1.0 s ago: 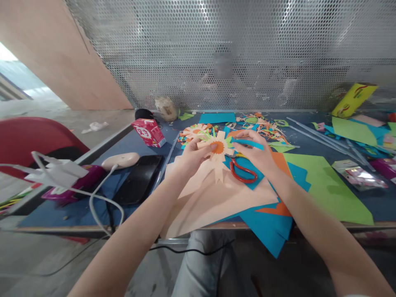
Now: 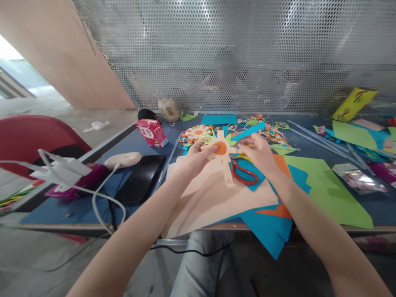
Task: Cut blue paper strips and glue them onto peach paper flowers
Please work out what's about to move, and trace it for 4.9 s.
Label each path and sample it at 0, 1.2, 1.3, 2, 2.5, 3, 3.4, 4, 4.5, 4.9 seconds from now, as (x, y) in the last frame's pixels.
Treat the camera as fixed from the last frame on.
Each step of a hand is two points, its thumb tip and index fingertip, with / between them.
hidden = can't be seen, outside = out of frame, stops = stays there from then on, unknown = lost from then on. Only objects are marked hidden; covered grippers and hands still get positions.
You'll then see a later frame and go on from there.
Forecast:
peach paper flower with orange center: (221, 148) (230, 157) (230, 158) (231, 159) (231, 158) (215, 140) (210, 138) (209, 137) (221, 147) (225, 143)
blue paper strip: (249, 131) (257, 144) (257, 147) (269, 158) (268, 160) (239, 123) (234, 116) (233, 114) (254, 138) (251, 161)
left hand: (220, 147)/(213, 142) (229, 157)/(220, 152) (229, 157)/(220, 152) (230, 158)/(222, 154) (228, 157)/(220, 153) (211, 140)/(207, 138) (206, 136)/(201, 137) (206, 136)/(199, 137) (217, 146)/(212, 142) (217, 154)/(216, 152)
right hand: (237, 145)/(243, 145) (249, 146)/(248, 142) (250, 145)/(250, 142) (245, 143)/(252, 138) (240, 149)/(243, 147) (248, 174)/(238, 162) (287, 195)/(269, 197) (293, 125)/(295, 110) (235, 154)/(236, 144) (238, 152)/(235, 145)

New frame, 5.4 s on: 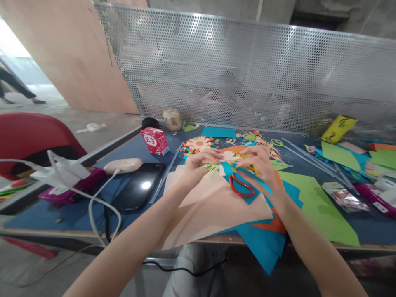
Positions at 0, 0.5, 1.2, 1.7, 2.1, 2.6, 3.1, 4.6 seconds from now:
peach paper flower with orange center: (226, 158) (228, 161) (230, 161) (222, 159) (221, 161) (221, 159) (218, 155) (206, 143)
blue paper strip: (255, 178) (251, 183) (251, 183) (240, 155) (251, 149) (247, 142) (236, 172) (214, 159)
left hand: (217, 167)/(217, 164) (219, 167)/(218, 165) (219, 165)/(217, 164) (218, 159)/(215, 157) (219, 160)/(212, 160) (219, 158)/(214, 158) (218, 155)/(218, 150) (208, 151)/(201, 146)
right hand: (237, 169)/(237, 167) (244, 168)/(236, 168) (242, 166)/(236, 166) (238, 161)/(239, 159) (241, 155)/(242, 162) (237, 159)/(238, 158) (242, 160)/(240, 160) (258, 158)/(267, 158)

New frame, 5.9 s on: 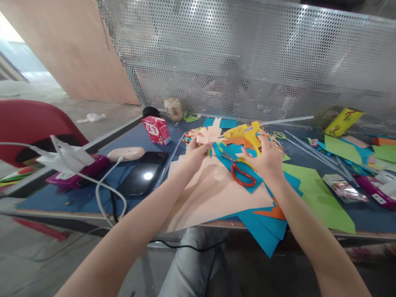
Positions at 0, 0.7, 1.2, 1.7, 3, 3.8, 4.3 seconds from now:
peach paper flower with orange center: (210, 135) (209, 136) (208, 136) (206, 135) (219, 139) (225, 141) (227, 141)
blue paper strip: (218, 152) (217, 151) (216, 151) (215, 149) (220, 154) (226, 158) (226, 158)
yellow hot glue gun: (245, 134) (239, 134) (240, 134) (240, 134) (246, 155) stops
left hand: (214, 144)/(206, 139) (213, 144)/(206, 138) (212, 144)/(206, 139) (211, 142)/(204, 137) (220, 145)/(212, 136) (224, 150)/(216, 139) (225, 150)/(218, 139)
right hand: (244, 148)/(257, 137) (244, 150)/(248, 137) (246, 149)/(247, 136) (246, 149)/(248, 136) (234, 160)/(236, 163) (231, 157)/(241, 152) (232, 156)/(241, 156)

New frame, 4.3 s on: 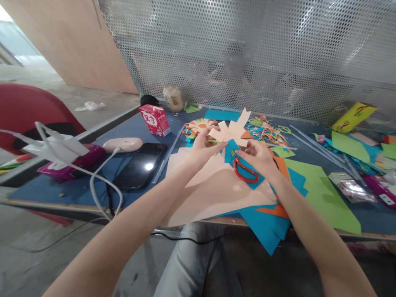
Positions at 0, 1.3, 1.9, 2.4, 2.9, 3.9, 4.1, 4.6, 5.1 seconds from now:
peach paper flower with orange center: (230, 134) (236, 145) (236, 144) (218, 141) (226, 147) (225, 144) (225, 144) (227, 145) (230, 149)
blue paper strip: (229, 153) hidden (245, 174) (251, 156) (258, 131) (240, 149) (239, 148) (237, 146) (247, 145)
left hand: (228, 145)/(220, 132) (214, 148)/(210, 120) (226, 148)/(225, 150) (223, 145)/(221, 145) (229, 149)/(227, 148) (226, 148)/(227, 147) (227, 147)/(227, 147) (223, 145)/(224, 146) (228, 151)/(228, 144)
right hand: (235, 151)/(244, 151) (245, 147)/(250, 152) (245, 157)/(253, 143) (256, 159)/(271, 148) (254, 146)/(267, 136) (246, 155)/(245, 147) (246, 155)/(245, 149) (247, 155)/(244, 149) (248, 150)/(252, 141)

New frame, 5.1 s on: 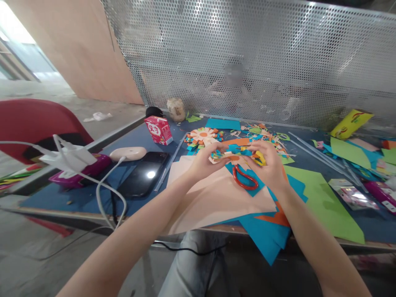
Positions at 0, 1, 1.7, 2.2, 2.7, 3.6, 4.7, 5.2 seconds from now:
peach paper flower with orange center: (229, 157) (232, 165) (228, 158) (232, 153) (232, 156) (231, 150) (227, 147) (231, 146)
blue paper strip: (245, 153) hidden (235, 153) (235, 163) (238, 164) (232, 155) (229, 162) (233, 162)
left hand: (227, 159)/(227, 152) (233, 165)/(231, 160) (227, 164)/(233, 159) (225, 163)/(235, 162) (226, 163)/(232, 165) (222, 153)/(224, 154) (224, 154)/(223, 155) (217, 142)/(220, 140)
right hand: (246, 157)/(249, 149) (246, 148)/(248, 145) (241, 161)/(242, 149) (245, 165)/(239, 158) (244, 164)/(237, 158) (246, 160)/(243, 155) (234, 158)/(236, 162) (238, 155)/(242, 153)

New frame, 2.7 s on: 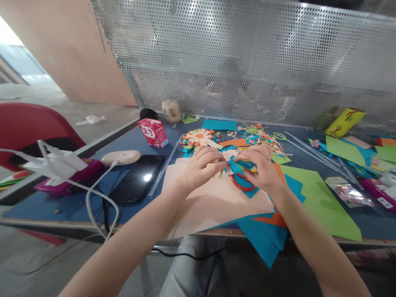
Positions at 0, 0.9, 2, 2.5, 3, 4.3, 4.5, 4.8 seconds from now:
peach paper flower with orange center: (228, 157) (227, 151) (223, 148) (227, 146) (222, 140) (201, 129) (210, 132) (212, 132)
blue paper strip: (234, 165) (228, 156) (226, 163) (230, 163) (225, 154) (204, 144) (209, 146) (209, 148)
scissors with red and yellow handles: (241, 177) (241, 177) (241, 177) (241, 177) (239, 172) (241, 151) stops
left hand: (222, 164)/(228, 166) (217, 155)/(219, 155) (220, 155)/(219, 156) (213, 144)/(216, 140) (221, 150)/(218, 146) (199, 136)/(192, 137) (205, 138)/(196, 129) (205, 137)/(195, 125)
right hand: (241, 165)/(233, 159) (243, 160)/(238, 156) (230, 159)/(233, 163) (235, 156)/(238, 153) (239, 162)/(242, 156) (240, 156)/(246, 145) stops

